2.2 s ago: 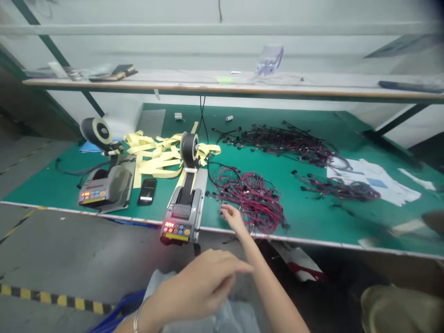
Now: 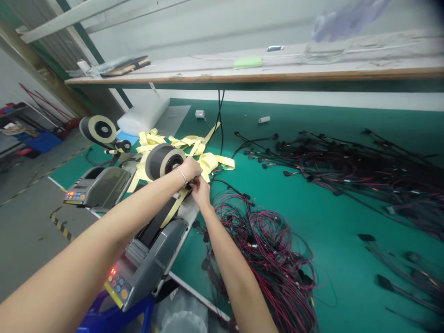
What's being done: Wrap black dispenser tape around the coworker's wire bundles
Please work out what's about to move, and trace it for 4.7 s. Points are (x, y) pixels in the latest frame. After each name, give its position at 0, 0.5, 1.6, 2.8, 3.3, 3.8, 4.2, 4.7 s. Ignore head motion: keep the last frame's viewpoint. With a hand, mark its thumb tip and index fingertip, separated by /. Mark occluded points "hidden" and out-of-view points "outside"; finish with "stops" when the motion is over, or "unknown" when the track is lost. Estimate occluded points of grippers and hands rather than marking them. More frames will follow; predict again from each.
left hand: (186, 181)/(194, 177) (192, 177)/(196, 175) (192, 177)/(195, 176) (201, 177)/(200, 173) (194, 170)/(196, 170) (195, 162)/(198, 165) (197, 153)/(200, 155) (196, 152)/(197, 155)

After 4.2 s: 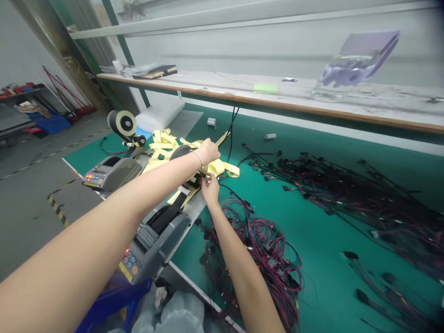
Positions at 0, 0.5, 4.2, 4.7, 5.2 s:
yellow tape backing strip: (216, 167) (216, 166) (202, 149) (210, 157) (217, 165)
left hand: (212, 157)/(213, 159) (211, 156)/(211, 158) (201, 114)/(199, 112) unknown
right hand: (202, 178)/(205, 174) (199, 175)/(199, 172) (194, 181)/(199, 169) (195, 184)/(199, 174) (200, 183)/(204, 181)

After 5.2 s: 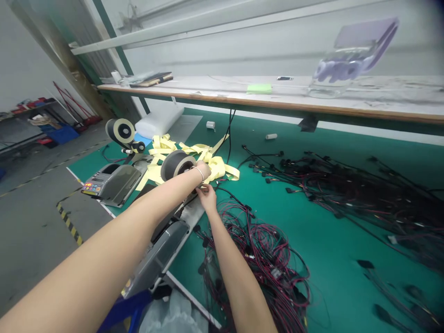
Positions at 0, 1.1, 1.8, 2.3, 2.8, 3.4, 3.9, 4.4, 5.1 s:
small black tape piece: (309, 123) (309, 123) (279, 144) (200, 175) hidden hidden hidden hidden hidden
left hand: (211, 178)/(208, 175) (196, 187)/(196, 190) (196, 190)/(200, 181) (197, 191)/(198, 188) (196, 193)/(199, 184) (196, 201)/(200, 188) (187, 231)/(194, 214) (178, 171)/(172, 152) (176, 172)/(173, 156)
right hand: (197, 188)/(201, 186) (269, 166)/(270, 165) (285, 141)/(286, 148) (201, 170)/(205, 174) (191, 177)/(192, 173) (186, 180)/(190, 173) unknown

